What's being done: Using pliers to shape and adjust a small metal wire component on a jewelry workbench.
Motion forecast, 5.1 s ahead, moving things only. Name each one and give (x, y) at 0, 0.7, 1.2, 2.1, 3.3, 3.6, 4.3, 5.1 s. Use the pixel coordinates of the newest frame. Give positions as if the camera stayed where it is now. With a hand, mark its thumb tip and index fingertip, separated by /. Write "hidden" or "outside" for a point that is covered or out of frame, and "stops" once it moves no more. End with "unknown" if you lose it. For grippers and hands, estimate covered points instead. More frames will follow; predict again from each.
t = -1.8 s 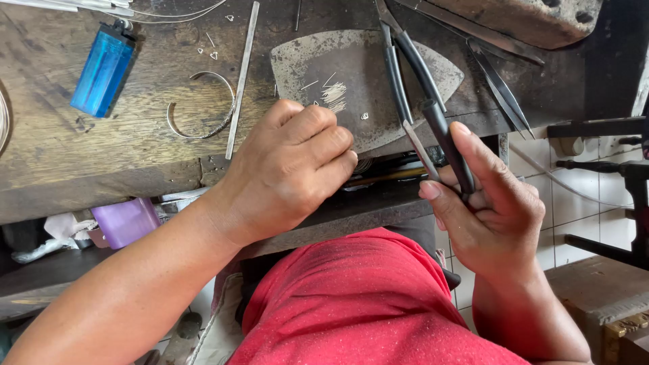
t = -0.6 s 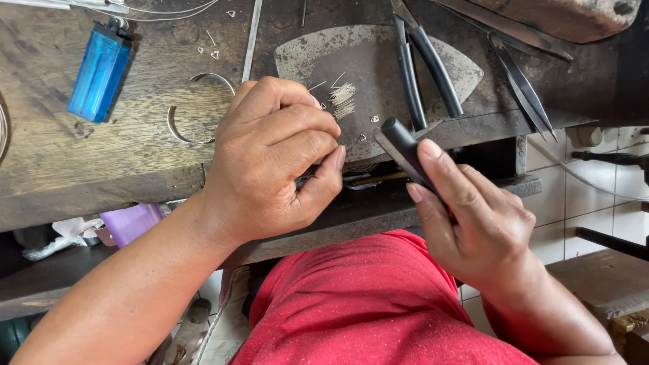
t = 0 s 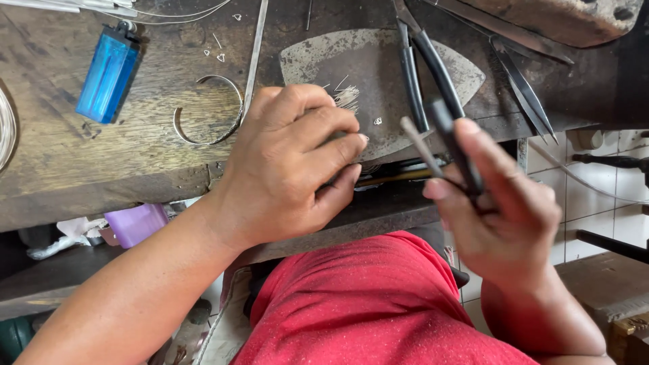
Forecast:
dark-handled flat-nose pliers: (451, 157) (568, 194) (554, 199) (422, 222) (413, 232) (412, 234) (419, 243) (428, 248)
left hand: (361, 162)/(359, 144) (361, 166)/(355, 162) (354, 209)/(355, 203) (357, 215)/(358, 193) (369, 234)/(375, 220) (369, 232)/(381, 235) (370, 238)/(388, 234) (362, 243)/(366, 252)
right hand: (433, 183)/(469, 132) (557, 212)/(541, 141) (534, 227)/(489, 219) (410, 238)/(428, 210) (399, 237)/(436, 244) (399, 241)/(437, 246) (401, 258)/(433, 259) (413, 265)/(446, 258)

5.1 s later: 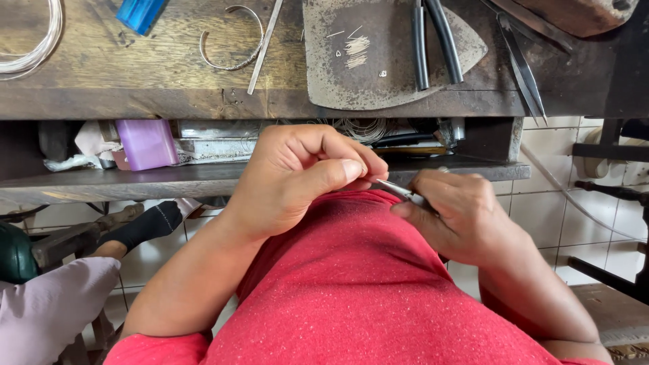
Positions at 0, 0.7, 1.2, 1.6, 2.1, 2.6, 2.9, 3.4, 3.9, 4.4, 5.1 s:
dark-handled flat-nose pliers: (416, 199) (404, 191) (406, 188) (404, 189) (433, 149) (426, 114) (445, 112) (444, 45) outside outside outside
tiny bent silver wire component: (369, 179) (363, 176) (367, 171) (369, 164) (391, 115) (380, 76) stops
left hand: (357, 169)/(359, 177) (356, 173)/(352, 185) (358, 169)/(360, 179) (365, 163)/(367, 177) (310, 149)/(317, 152) (287, 158)/(290, 162) (287, 156)/(290, 162) (287, 156)/(289, 170) (387, 1)/outside (359, 55)/(347, 58) (358, 63)/(333, 79)
right hand: (399, 209)/(431, 212) (397, 190)/(435, 203) (391, 191)/(431, 204) (390, 192)/(420, 205) (421, 160)/(462, 177) (419, 127)/(464, 145) (433, 124)/(485, 146) unknown

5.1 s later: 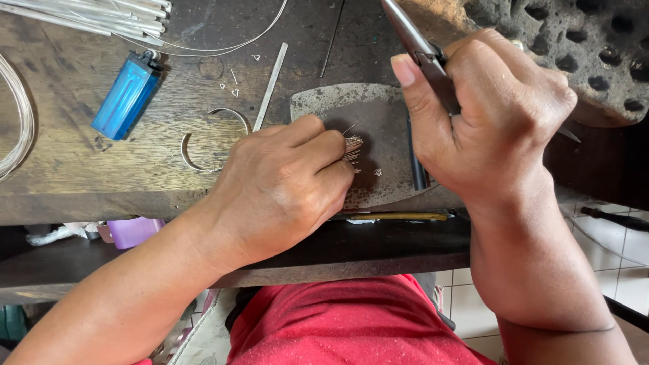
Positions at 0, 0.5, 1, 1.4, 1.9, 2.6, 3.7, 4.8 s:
dark-handled flat-nose pliers: (433, 71) (429, 63) (428, 68) (439, 71) (412, 289) (428, 292) (473, 273) (395, 289)
short silver wire piece: hidden hidden hidden (360, 150) (358, 278) (375, 318) (364, 299) (359, 274)
left hand: (352, 167)/(324, 185) (351, 156)/(336, 165) (360, 156)/(337, 155) (348, 159)/(327, 167) (351, 289)/(333, 307) (371, 325)/(371, 324) (355, 301)/(357, 307) (350, 308)/(359, 296)
right hand: (405, 56)/(463, 104) (405, 52)/(458, 99) (405, 58)/(461, 106) (412, 64)/(474, 115) (373, 321)/(365, 275) (385, 322)/(383, 313) (404, 294)/(407, 283) (379, 280)/(411, 305)

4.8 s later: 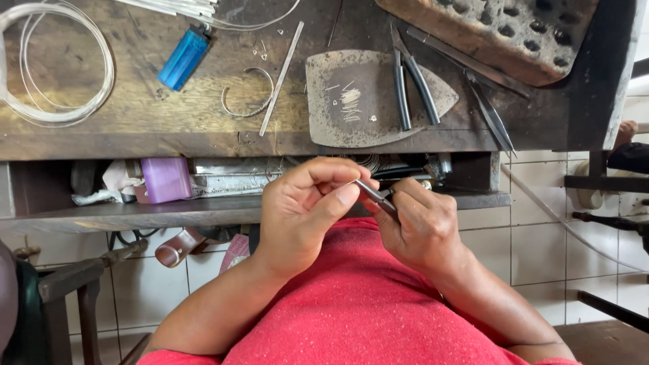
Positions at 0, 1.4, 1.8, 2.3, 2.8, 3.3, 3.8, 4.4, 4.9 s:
dark-handled flat-nose pliers: (385, 205) (394, 186) (400, 187) (403, 188) (401, 188) (414, 184) (371, 236) (371, 239) (371, 242)
left hand: (349, 187)/(356, 181) (341, 188)/(341, 185) (341, 191)/(342, 189) (342, 191)/(344, 188) (340, 191)/(342, 186) (353, 212)/(357, 214) (340, 230)/(344, 235) (342, 209)/(354, 205) (343, 210)/(351, 210)
right hand: (372, 197)/(399, 219) (373, 196)/(378, 225) (376, 197)/(378, 223) (380, 201)/(382, 224) (377, 203)/(381, 225) (384, 275)/(390, 291) (373, 298)/(381, 312) (375, 249)/(389, 267) (376, 252)/(395, 268)

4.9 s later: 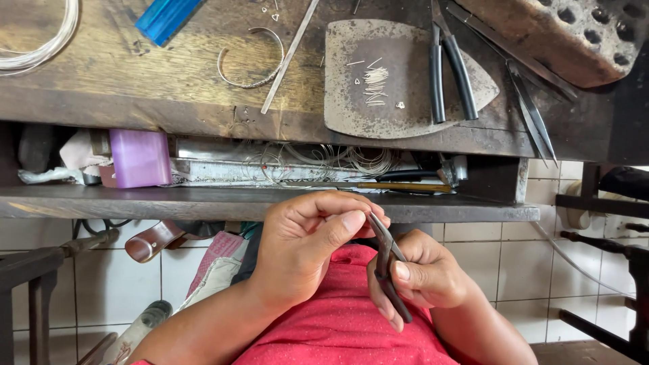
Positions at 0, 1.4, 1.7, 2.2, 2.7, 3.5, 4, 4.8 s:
left hand: (359, 216)/(370, 217) (347, 208)/(355, 207) (348, 206)/(355, 207) (349, 209)/(355, 207) (346, 207)/(354, 205) (356, 215)/(364, 216) (358, 218)/(364, 220) (354, 220)/(361, 219)

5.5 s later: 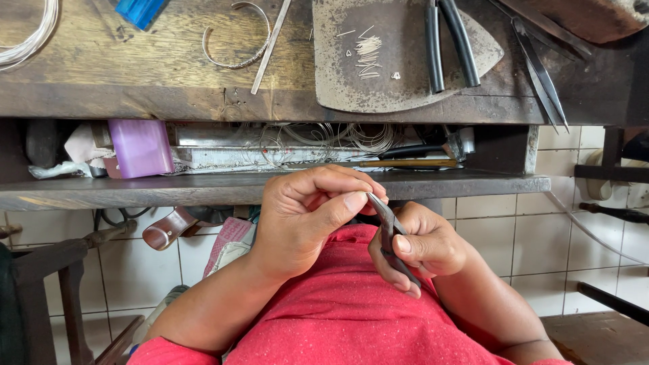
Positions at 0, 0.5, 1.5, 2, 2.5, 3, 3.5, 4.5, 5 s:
dark-handled flat-nose pliers: (390, 235) (385, 225) (385, 220) (392, 222) (389, 217) (388, 217) (391, 241) (388, 245) (388, 216)
short silver wire piece: (367, 193) (368, 194) (369, 199) (368, 195) (368, 191) (368, 190) (369, 213) (369, 221) (364, 190)
left hand: (362, 197)/(369, 196) (360, 199)/(366, 198) (365, 205)/(366, 202) (381, 222)/(378, 202) (357, 199)/(363, 192) (360, 201)/(363, 194) (357, 210)/(361, 214) (363, 219)/(366, 225) (354, 199)/(358, 191)
right hand: (397, 245)/(415, 268) (380, 242)/(394, 271) (371, 233)/(388, 249) (388, 217)/(383, 218) (374, 219)/(389, 231) (376, 213)/(395, 235) (392, 260)/(388, 285) (390, 264)/(401, 286) (373, 233)/(389, 245)

